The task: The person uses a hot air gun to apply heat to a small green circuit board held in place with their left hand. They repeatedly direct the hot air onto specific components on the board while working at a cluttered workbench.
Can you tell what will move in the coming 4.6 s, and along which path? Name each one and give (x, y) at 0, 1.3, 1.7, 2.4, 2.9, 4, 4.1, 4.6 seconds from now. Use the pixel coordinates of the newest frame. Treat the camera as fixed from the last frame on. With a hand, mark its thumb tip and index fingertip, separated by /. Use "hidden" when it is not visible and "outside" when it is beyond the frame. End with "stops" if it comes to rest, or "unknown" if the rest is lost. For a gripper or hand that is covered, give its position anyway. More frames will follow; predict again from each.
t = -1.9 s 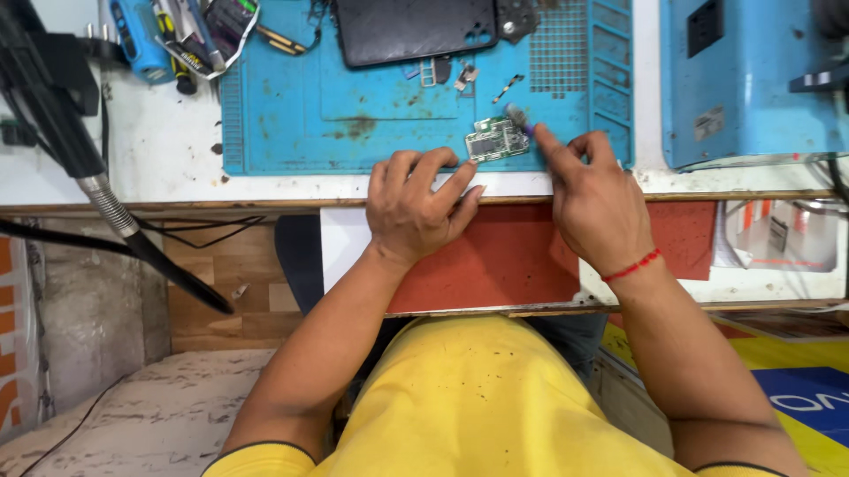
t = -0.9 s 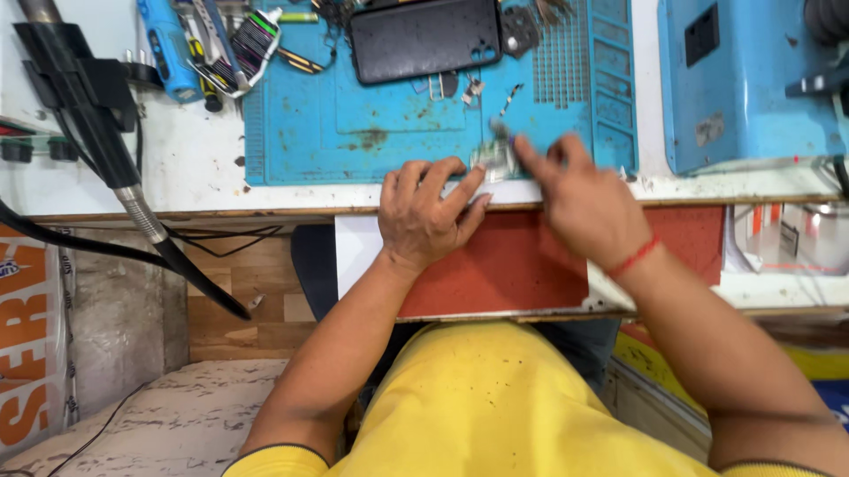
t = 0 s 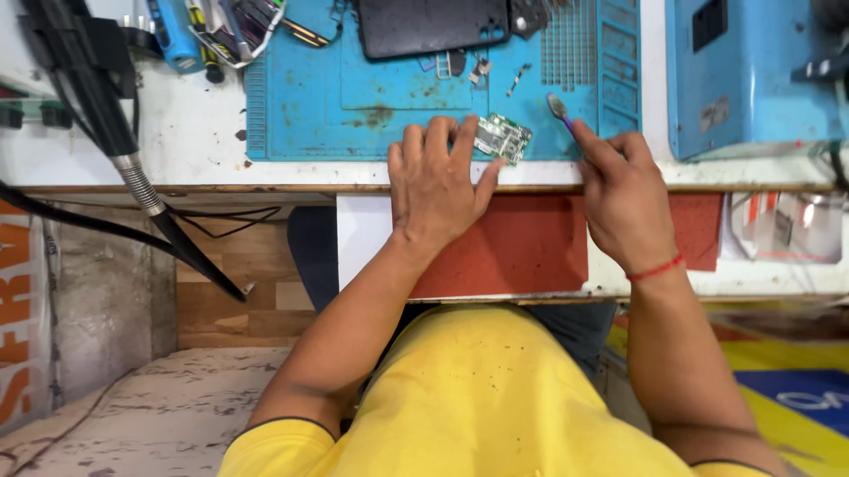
small green circuit board: (501, 138) (490, 119) (490, 119) (495, 131) (496, 124) stops
purple toothbrush: (578, 135) (551, 209) stops
black hot air gun with hose: (90, 93) (375, 168) (406, 246) (351, 126) (345, 131) (344, 128) (339, 125) (346, 130)
left hand: (498, 165)/(474, 122) (282, 186)/(304, 167) (435, 250)/(438, 201) (386, 101)/(413, 108) (378, 99)/(400, 101) (384, 100)/(407, 105) (373, 97)/(400, 103) (390, 110)/(411, 110)
right hand: (585, 169)/(577, 130) (631, 147)/(592, 124) (469, 239)/(470, 183) (513, 159)/(505, 113) (521, 141)/(507, 99) stops

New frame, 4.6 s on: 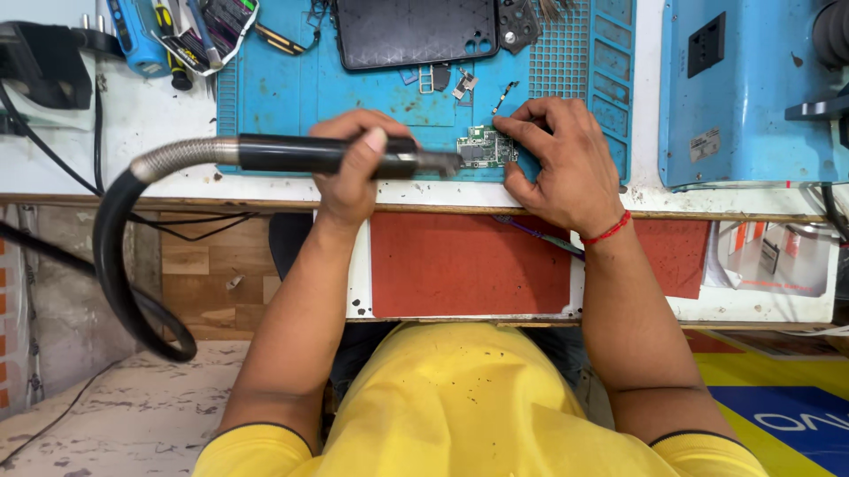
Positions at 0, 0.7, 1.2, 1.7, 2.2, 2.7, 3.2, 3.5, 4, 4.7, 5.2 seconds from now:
black hot air gun with hose: (333, 156) (353, 154) (342, 148) (340, 153) (350, 155) (365, 160) (360, 160) (343, 146) (354, 149) (346, 147) (352, 159)
left hand: (380, 135)/(402, 134) (398, 132)/(416, 129) (376, 117)/(398, 121) (377, 119)/(395, 118) (401, 132)/(418, 130) (417, 144)/(425, 136) (406, 139)/(417, 133) (379, 115)/(396, 113) (397, 122)/(411, 123) (397, 129)/(411, 129) (398, 126)/(407, 123)
right hand: (515, 163)/(501, 121) (516, 159)/(500, 119) (515, 160)/(501, 118) (514, 160)/(501, 119) (517, 161)/(502, 119) (514, 156)/(509, 103) (512, 158)/(511, 97) (507, 159)/(510, 99) (514, 155)/(512, 100) (512, 154)/(508, 108) (512, 154)/(506, 107)

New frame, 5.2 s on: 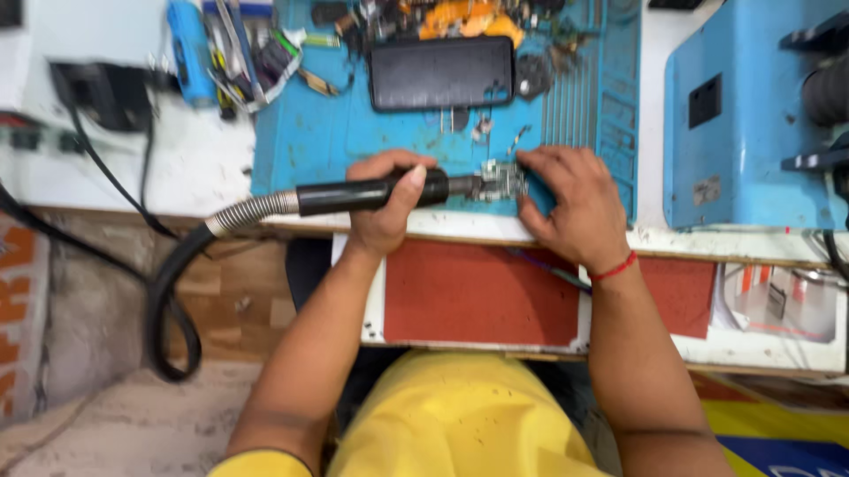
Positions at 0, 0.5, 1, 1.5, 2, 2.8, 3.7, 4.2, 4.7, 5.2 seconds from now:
black hot air gun with hose: (377, 193) (374, 193) (369, 184) (368, 180) (380, 191) (375, 185) (360, 187) (362, 190) (351, 181) (362, 188)
left hand: (421, 166)/(428, 163) (422, 177)/(435, 171) (407, 160)/(421, 159) (405, 154)/(420, 154) (428, 176)/(441, 174) (413, 161)/(425, 156) (403, 172)/(413, 168) (402, 169)/(413, 165) (387, 158)/(398, 154) (405, 171)/(413, 168)
right hand: (524, 194)/(520, 152) (521, 193)/(519, 153) (516, 198)/(510, 157) (522, 196)/(513, 156) (525, 197)/(515, 160) (522, 197)/(517, 156) (511, 201)/(507, 165) (508, 199)/(503, 160) (516, 196)/(505, 157) (517, 193)/(503, 157)

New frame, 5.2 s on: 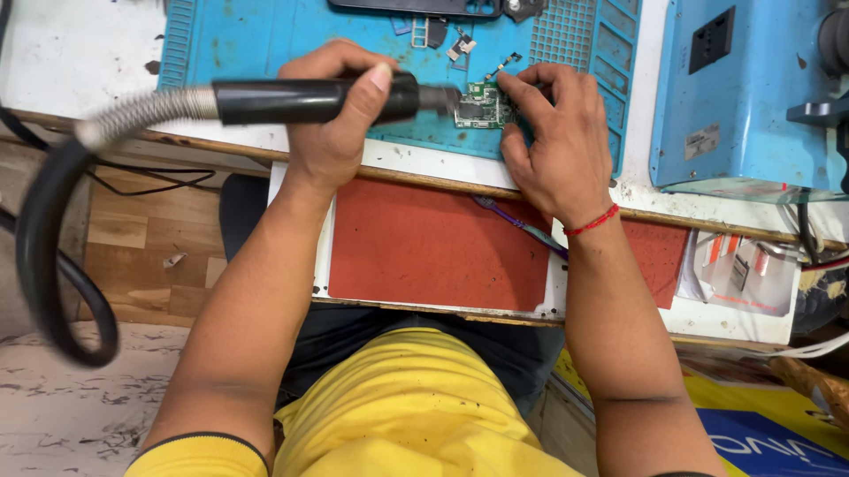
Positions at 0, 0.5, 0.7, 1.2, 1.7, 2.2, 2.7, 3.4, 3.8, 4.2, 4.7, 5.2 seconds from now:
black hot air gun with hose: (322, 99) (327, 110) (318, 89) (318, 101) (335, 114) (331, 113) (325, 103) (330, 98) (336, 103) (346, 107) (335, 97) (336, 97)
left hand: (381, 78)/(391, 80) (388, 65)/(390, 75) (385, 76)/(390, 92) (382, 73)/(386, 83) (393, 95)/(404, 91) (391, 94)/(401, 94) (377, 79)/(386, 78) (389, 71)/(396, 73) (395, 81)/(397, 90) (409, 91)/(406, 96) (388, 68)/(392, 69) (394, 72)/(394, 74)

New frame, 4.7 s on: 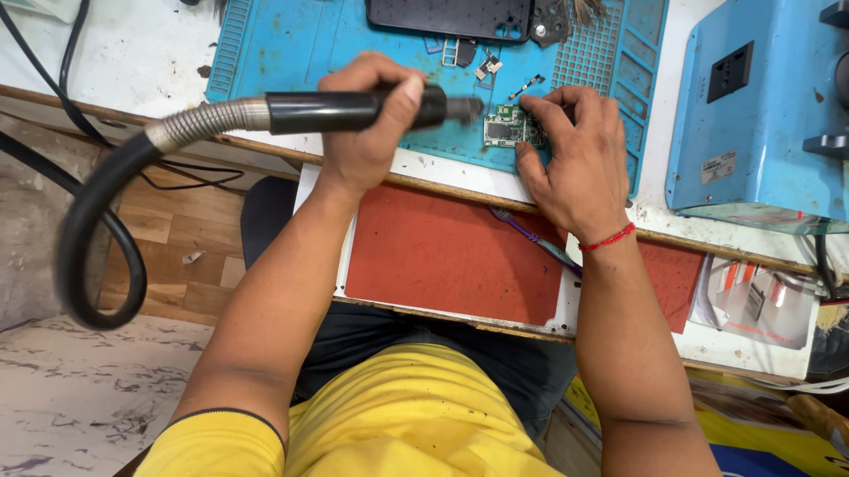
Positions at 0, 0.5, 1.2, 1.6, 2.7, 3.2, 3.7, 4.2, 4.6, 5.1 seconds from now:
black hot air gun with hose: (362, 110) (363, 110) (364, 118) (356, 103) (372, 126) (371, 122) (356, 114) (351, 121) (363, 132) (360, 130)
left hand: (413, 85)/(417, 87) (418, 90)/(418, 91) (419, 102)/(425, 102) (410, 80)/(417, 85) (433, 120)/(433, 109) (434, 112)/(434, 108) (409, 91)/(410, 88) (401, 94)/(408, 92) (416, 117)/(421, 109) (415, 120)/(421, 113)

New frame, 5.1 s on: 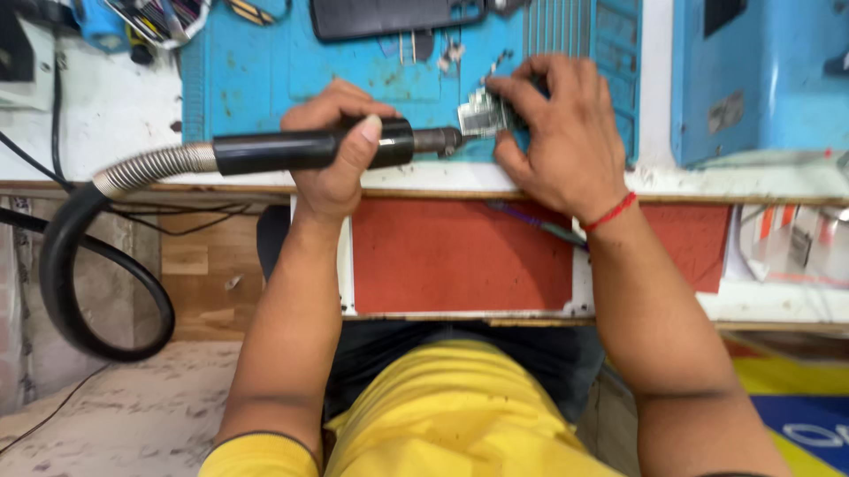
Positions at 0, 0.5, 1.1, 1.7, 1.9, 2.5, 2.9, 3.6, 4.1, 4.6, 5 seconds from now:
black hot air gun with hose: (322, 147) (325, 148) (312, 135) (332, 133) (332, 130) (334, 129) (333, 133) (338, 133) (330, 128) (342, 142) (333, 142)
left hand: (375, 126)/(384, 116) (385, 128)/(392, 116) (356, 93)/(365, 90) (392, 109)/(390, 87) (391, 105)/(391, 85) (388, 98)/(383, 82) (387, 104)/(384, 85) (392, 109)/(390, 91) (374, 95)/(374, 82) (399, 118)/(394, 101) (396, 127)/(392, 108)

